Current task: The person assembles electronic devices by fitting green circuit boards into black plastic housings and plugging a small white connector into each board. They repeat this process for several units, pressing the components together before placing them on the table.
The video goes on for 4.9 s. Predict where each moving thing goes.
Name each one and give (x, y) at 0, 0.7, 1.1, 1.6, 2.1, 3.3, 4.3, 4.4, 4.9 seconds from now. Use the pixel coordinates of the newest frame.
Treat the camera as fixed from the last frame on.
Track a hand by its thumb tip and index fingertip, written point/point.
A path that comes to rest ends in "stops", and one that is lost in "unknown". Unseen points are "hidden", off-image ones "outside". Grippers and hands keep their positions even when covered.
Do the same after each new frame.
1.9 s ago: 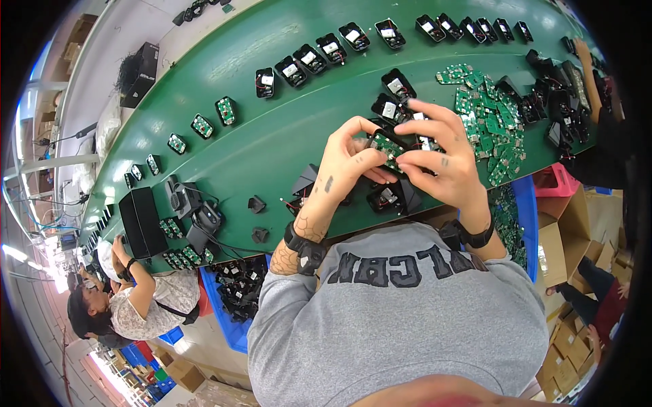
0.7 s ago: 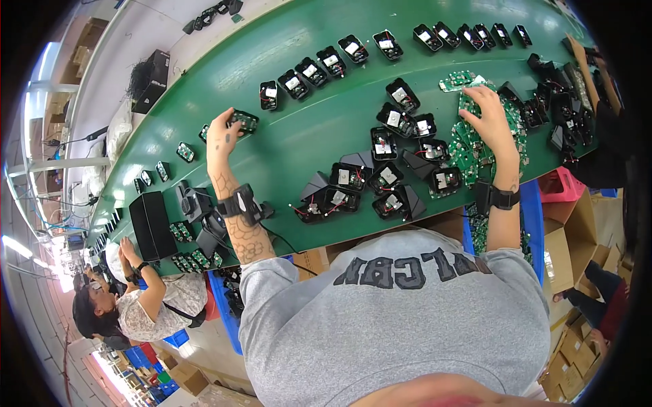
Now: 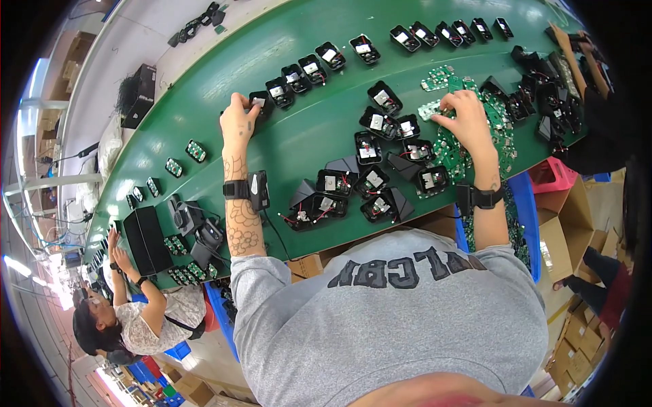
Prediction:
black plastic housing: (260, 105) (366, 145) (376, 162) (368, 162) (363, 158) (372, 156) (380, 154) (380, 154) (375, 149)
green circuit board: (431, 110) (428, 106) (428, 106) (427, 106) (409, 125) (375, 154) (382, 151) stops
left hand: (257, 104)/(245, 104) (359, 154)/(357, 116) (369, 165)/(362, 129) (358, 160)/(358, 132) (369, 166)/(356, 129) (370, 158)/(363, 132) (392, 160)/(379, 133) (390, 162)/(380, 135) (380, 158)/(366, 133)
right hand: (440, 117)/(447, 109) (380, 162)/(377, 142) (385, 178)/(389, 172) (436, 113)/(431, 99) (423, 127)/(416, 125) (396, 158)/(394, 146) (401, 146)/(400, 143) (403, 147)/(403, 144) (395, 160)/(398, 159)

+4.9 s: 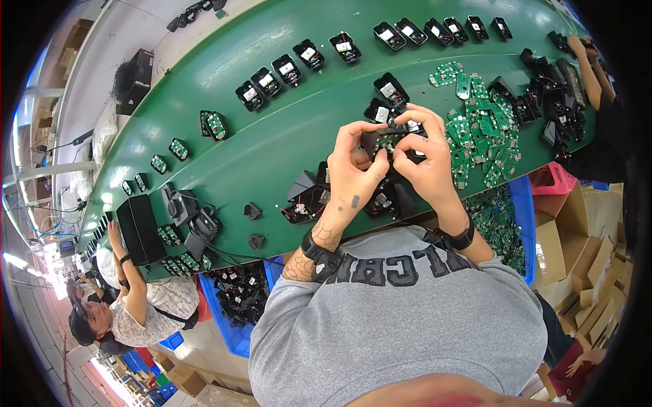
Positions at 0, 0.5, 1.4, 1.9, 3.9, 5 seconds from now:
black plastic housing: (382, 142) (380, 144) (377, 146) (380, 151) hidden (205, 129)
green circuit board: (386, 146) (390, 147) (384, 149) (380, 150) hidden (205, 129)
black plastic housing: (250, 97) (250, 97) (250, 97) (250, 97) (248, 103) (364, 161)
green circuit board: hidden hidden hidden hidden (447, 79) (386, 139)
left hand: (384, 152)/(371, 126) (388, 153)/(374, 131) (384, 157)/(364, 136) (372, 151)/(364, 134) (241, 101)/(230, 101) (358, 155)/(367, 131)
right hand: (400, 155)/(403, 154) (399, 153)/(403, 153) (389, 154)/(390, 144) (398, 153)/(397, 146) (446, 79)/(458, 75) (404, 166)/(393, 135)

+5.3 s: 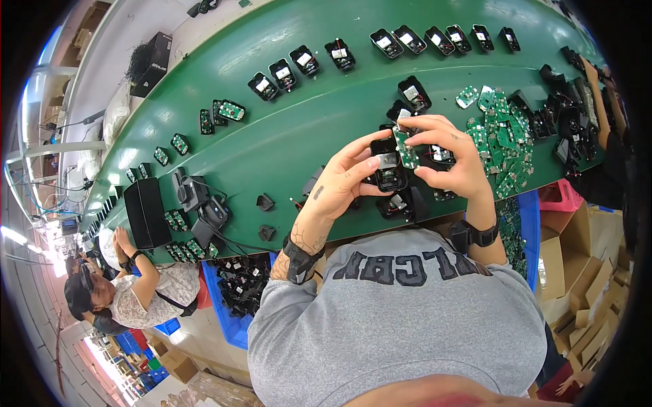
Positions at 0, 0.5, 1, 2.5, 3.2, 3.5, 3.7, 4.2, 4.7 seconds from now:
green circuit board: (405, 148) (412, 146) (408, 159) (431, 133) (414, 126) (403, 134) (399, 140) (414, 143) (413, 144)
left hand: (380, 160)/(387, 133) (387, 166)/(390, 137) (386, 164)/(389, 136) (367, 162)/(369, 135) (380, 163)/(373, 132) (383, 160)/(375, 131) (382, 159)/(374, 131) (384, 160)/(377, 131) (386, 159)/(380, 132)
right hand: (424, 174)/(412, 144) (427, 172)/(419, 139) (422, 186)/(416, 148) (438, 143)/(425, 114) (430, 140)/(424, 109) (424, 151)/(422, 129) (419, 155)/(416, 138) (426, 150)/(433, 132) (423, 159)/(440, 156)

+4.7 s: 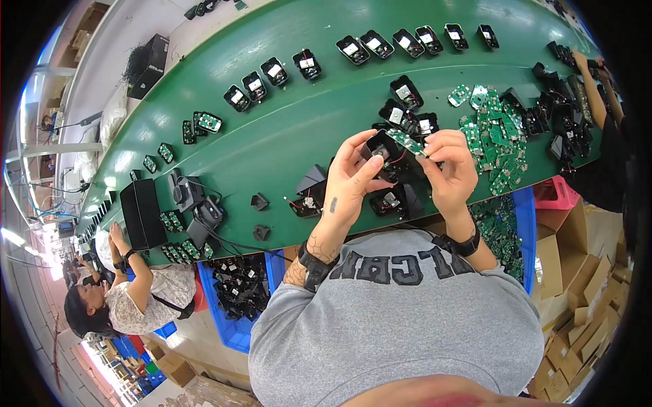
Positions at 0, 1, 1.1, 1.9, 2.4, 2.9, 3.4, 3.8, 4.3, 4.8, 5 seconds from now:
black plastic housing: (384, 155) (386, 154) (385, 153) (386, 162) (382, 149) (370, 148) (373, 148) (372, 148) (370, 148) (374, 152) (374, 158)
green circuit board: (406, 142) (391, 153) (390, 152) (386, 160) (377, 149) (372, 147) (376, 152) (377, 148) (381, 149) (378, 154) (377, 156)
left hand: (379, 158)/(374, 132) (373, 155)/(372, 129) (374, 155)/(373, 129) (381, 171)/(382, 139) (382, 166)/(370, 127) (376, 158)/(361, 125) (374, 158)/(372, 129) (377, 155)/(366, 129) (380, 158)/(369, 130) (383, 162)/(373, 134) (381, 167)/(377, 138)
right hand: (417, 157)/(432, 153) (404, 180)/(411, 182) (402, 183)/(408, 184) (391, 163)/(384, 136) (390, 158)/(387, 143) (394, 153)/(390, 141) (397, 155)/(393, 151) (394, 157)/(397, 154) (393, 158)/(397, 157) (395, 162)/(398, 157) (394, 166)/(398, 155)

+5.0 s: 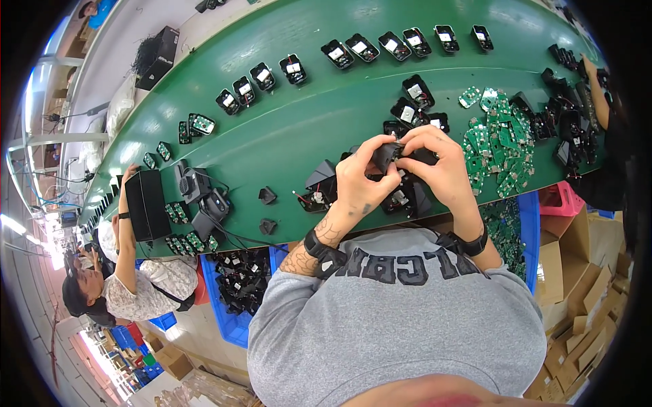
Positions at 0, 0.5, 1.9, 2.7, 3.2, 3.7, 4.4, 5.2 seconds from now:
black plastic housing: (387, 156) (386, 159) (316, 66) (299, 63) stops
green circuit board: (389, 154) (385, 159) (309, 67) hidden hidden hidden hidden hidden
black plastic housing: (227, 102) (227, 102) (227, 102) (205, 111) (388, 145) (394, 148) (405, 160) (407, 140)
green circuit board: hidden hidden (471, 100) (485, 106) (421, 137) (401, 148) (405, 160) (404, 146)
left hand: (391, 165)/(388, 137) (377, 157)/(387, 141) (295, 73)/(289, 56) (213, 110)/(203, 104) (382, 151)/(387, 118) (390, 155)/(390, 117) (402, 164)/(402, 122) (404, 160)/(394, 116)
right hand: (404, 165)/(409, 154) (406, 170)/(402, 163) (468, 103)/(477, 89) (481, 123)/(489, 103) (430, 167)/(426, 132) (412, 178)/(411, 148) (422, 161)/(414, 130) (418, 151)/(422, 132)

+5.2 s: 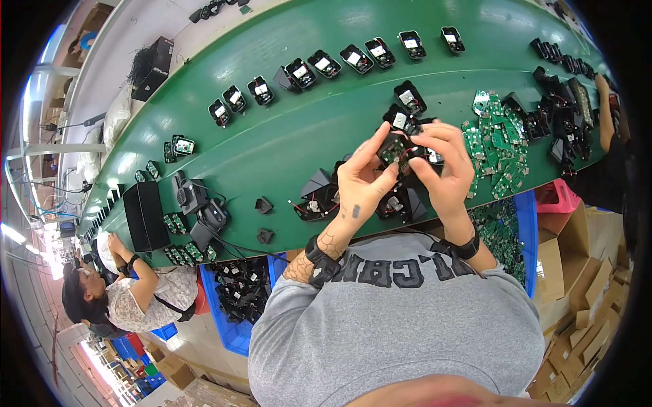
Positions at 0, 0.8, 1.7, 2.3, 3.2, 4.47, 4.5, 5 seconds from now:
black plastic housing: (394, 151) (394, 148) (394, 157) (387, 160) (387, 163) (186, 139) (183, 142) (169, 154)
green circuit board: (395, 154) (395, 150) (397, 154) (398, 157) (386, 163) (186, 139) (183, 142) (169, 154)
left hand: (395, 167)/(385, 124) (388, 159)/(379, 131) (395, 170)/(390, 145) (391, 170)/(385, 147) (377, 164)/(382, 153) (188, 140)/(179, 132) (180, 144)/(173, 137) (193, 121)/(184, 119)
right hand: (409, 158)/(412, 139) (412, 162)/(412, 160) (409, 167)/(408, 163) (407, 170)/(410, 161) (404, 171)/(404, 163) (482, 155)/(479, 132) (483, 157)/(480, 134) (482, 160)/(477, 133)

